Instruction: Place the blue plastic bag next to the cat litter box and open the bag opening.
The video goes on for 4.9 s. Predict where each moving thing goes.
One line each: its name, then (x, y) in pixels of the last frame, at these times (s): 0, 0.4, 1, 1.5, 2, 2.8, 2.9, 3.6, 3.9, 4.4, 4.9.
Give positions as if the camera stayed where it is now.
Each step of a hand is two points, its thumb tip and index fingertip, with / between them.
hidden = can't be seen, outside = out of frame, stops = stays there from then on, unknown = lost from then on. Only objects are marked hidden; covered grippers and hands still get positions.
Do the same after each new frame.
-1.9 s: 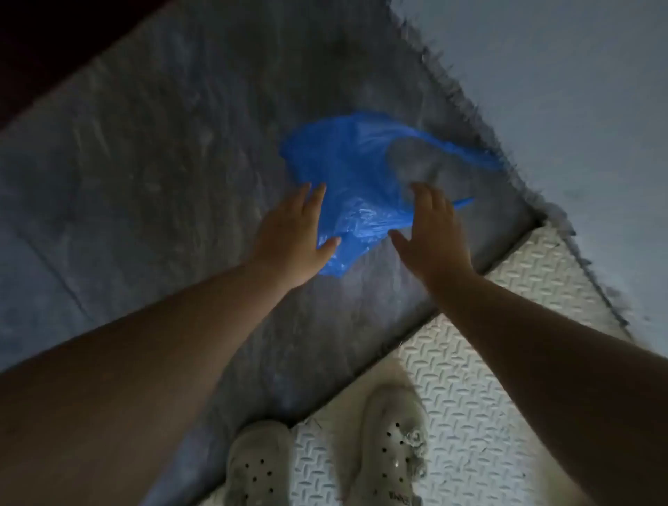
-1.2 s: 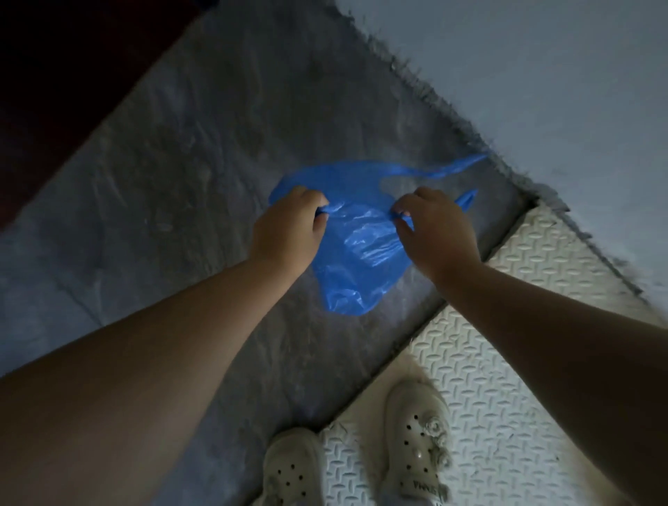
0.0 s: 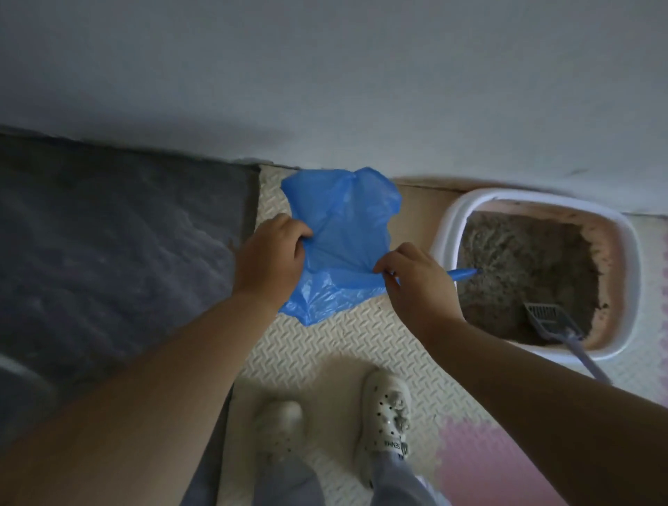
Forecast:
blue plastic bag: (340, 240) (350, 248) (347, 263) stops
left hand: (296, 239)/(306, 233) (314, 252)/(321, 248) (333, 203)/(333, 178) unknown
right hand: (387, 271)/(377, 268) (384, 276)/(376, 273) (405, 238)/(406, 220) unknown

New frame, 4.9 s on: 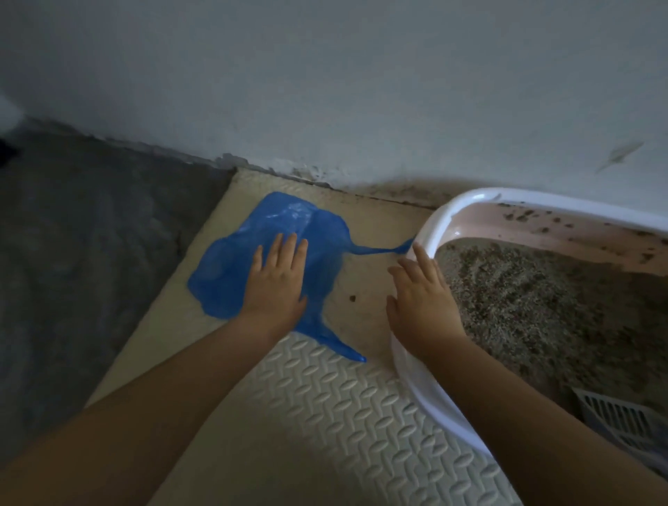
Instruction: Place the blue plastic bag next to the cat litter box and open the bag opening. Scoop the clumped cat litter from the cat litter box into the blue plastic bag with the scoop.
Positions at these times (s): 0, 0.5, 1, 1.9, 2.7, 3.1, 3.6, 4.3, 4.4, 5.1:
blue plastic bag: (273, 261) (272, 259) (324, 269) (326, 276) (313, 277) (317, 281) (337, 285) (331, 276) stops
gray slotted litter scoop: (628, 426) (628, 426) (628, 426) (628, 426) hidden hidden hidden (647, 427) (651, 430) outside
left hand: (311, 291)/(302, 234) (275, 275)/(288, 265) (341, 235)/(345, 217) (304, 243)/(332, 246) (291, 239)/(309, 198) (305, 252)/(319, 212) (342, 270)/(352, 229) (439, 334)/(436, 280) (447, 332)/(440, 274) (451, 322)/(446, 265)
right hand: (392, 292)/(393, 264) (396, 299)/(395, 276) (386, 291)/(384, 271) (329, 325)/(332, 269) (330, 323)/(332, 277) (322, 325)/(333, 275) (404, 346)/(400, 304) (663, 478)/outside outside outside

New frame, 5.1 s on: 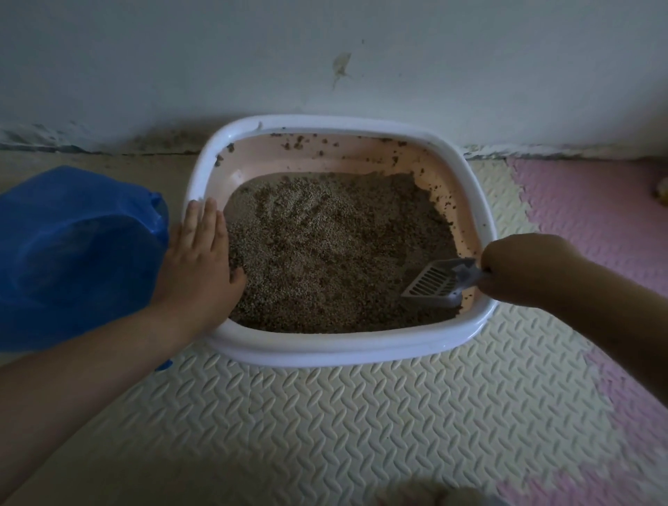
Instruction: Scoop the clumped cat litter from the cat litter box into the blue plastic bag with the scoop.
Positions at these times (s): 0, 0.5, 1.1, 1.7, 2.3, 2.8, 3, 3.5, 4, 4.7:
blue plastic bag: (75, 259) (75, 259) (75, 259) (75, 259) (75, 259) (75, 259) (75, 259) (75, 259) (75, 259) (60, 260)
gray slotted litter scoop: (449, 280) (439, 273) (380, 227) (363, 194) (360, 196) (348, 210) (345, 208) (334, 226) (289, 230) (52, 274)
left hand: (240, 263)/(216, 208) (238, 263)/(216, 208) (222, 251)/(197, 196) (225, 251)/(198, 197) (224, 251)/(197, 196) (225, 251)/(198, 197) (224, 251)/(197, 197) (225, 252)/(197, 197) (202, 246)/(196, 198) (14, 253)/(33, 220)
right hand: (475, 271)/(488, 276) (465, 269)/(472, 271) (403, 237)/(406, 246) (389, 229)/(389, 220) (388, 237)/(384, 232) (383, 240)/(374, 231) (381, 243)/(373, 240) (378, 251)/(372, 248) (345, 259)/(344, 237) (177, 260)/(176, 245)

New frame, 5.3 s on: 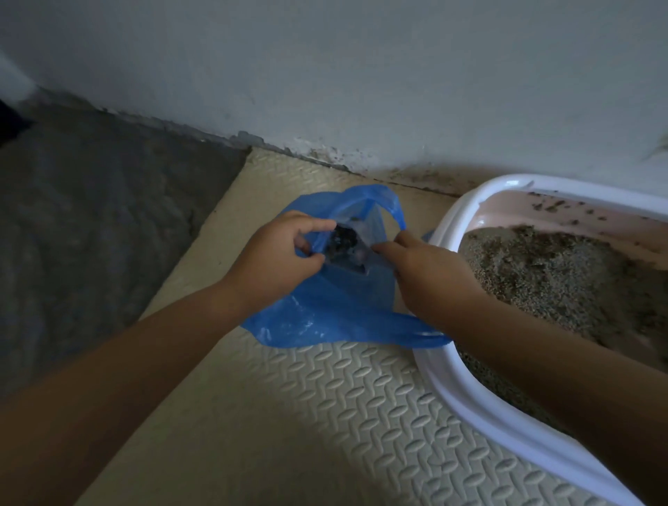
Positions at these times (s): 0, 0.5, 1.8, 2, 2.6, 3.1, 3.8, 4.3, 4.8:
blue plastic bag: (326, 280) (330, 280) (336, 289) (339, 291) (328, 268) stops
gray slotted litter scoop: (353, 248) (354, 249) (405, 274) (477, 286) (651, 355) (559, 268) (539, 256) (602, 285) (589, 334)
left hand: (319, 254)/(336, 221) (315, 257)/(330, 225) (344, 249)/(360, 225) (392, 249)/(410, 231) (487, 293)/(475, 239) (486, 293)/(488, 255) (468, 283)/(506, 254) (457, 289)/(516, 274) (467, 283)/(477, 242)
right hand: (400, 269)/(369, 242) (407, 270)/(369, 246) (461, 291)/(446, 275) (541, 340)/(537, 300) outside (588, 285)/(586, 302) (554, 291)/(553, 282) (636, 337)/(628, 318) (640, 372)/(627, 373)

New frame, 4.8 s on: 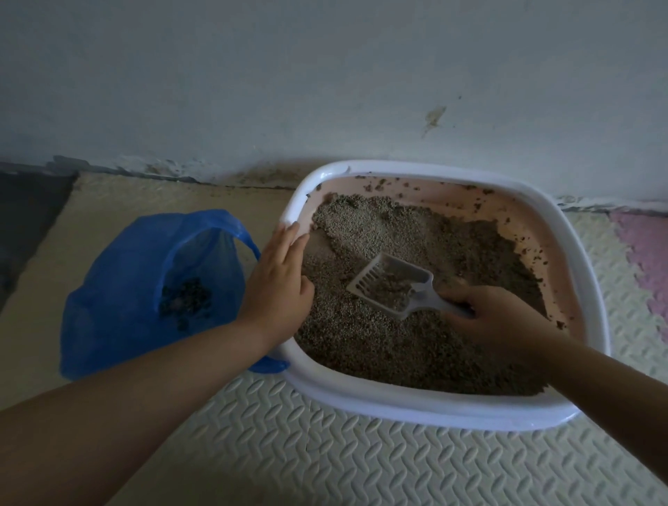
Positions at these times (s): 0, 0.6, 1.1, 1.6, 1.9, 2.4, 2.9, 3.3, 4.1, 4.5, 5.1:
blue plastic bag: (159, 292) (159, 292) (159, 292) (159, 292) (159, 292) (159, 292) (159, 292) (159, 292) (159, 292) (159, 292) (172, 302)
gray slotted litter scoop: (405, 290) (389, 299) (348, 240) (360, 233) (389, 236) (411, 252) (415, 261) (412, 266) (414, 263) (391, 272) (251, 292)
left hand: (302, 271)/(305, 232) (302, 270)/(301, 225) (300, 270)/(299, 225) (302, 269)/(300, 224) (303, 268)/(301, 223) (302, 269)/(299, 223) (302, 271)/(299, 224) (302, 270)/(299, 222) (303, 270)/(299, 224) (300, 265)/(298, 221) (161, 287)/(168, 255)
right hand: (441, 311)/(435, 314) (414, 309)/(417, 322) (370, 254)/(371, 257) (379, 263)/(380, 249) (411, 273)/(411, 249) (443, 295)/(438, 277) (439, 306)/(434, 285) (444, 307)/(438, 282) (444, 309)/(438, 281) (426, 318)/(421, 286) (304, 306)/(296, 292)

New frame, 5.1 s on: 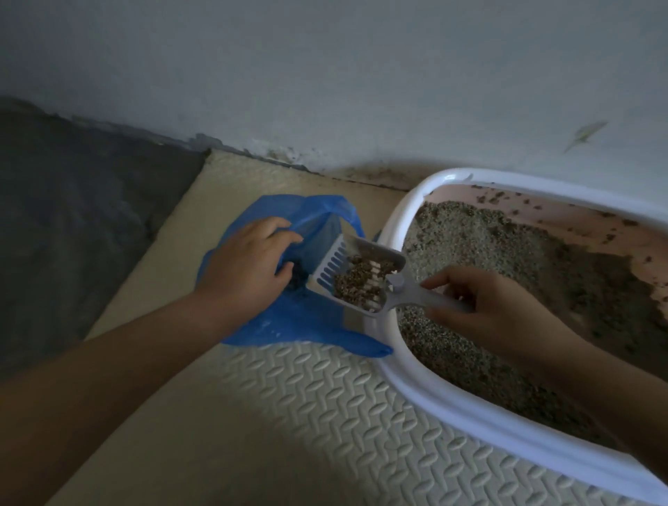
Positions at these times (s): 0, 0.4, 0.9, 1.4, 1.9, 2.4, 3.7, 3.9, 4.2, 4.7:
gray slotted litter scoop: (374, 282) (304, 260) (296, 250) (334, 263) (517, 303) (465, 245) (578, 297) (596, 324) (575, 318) (454, 250)
left hand: (289, 261)/(297, 234) (266, 263)/(281, 227) (258, 263)/(274, 220) (279, 251)/(286, 212) (402, 274)/(405, 236) (414, 275)/(413, 231) (412, 278)/(414, 229) stops
right hand: (424, 306)/(419, 290) (348, 276)/(323, 253) (355, 282)/(320, 257) (387, 287)/(372, 261) (558, 338)/(552, 321) (488, 258)/(485, 263) (636, 332)/(627, 312) (659, 348)/(647, 331) (615, 332)/(607, 331) (475, 263)/(484, 273)

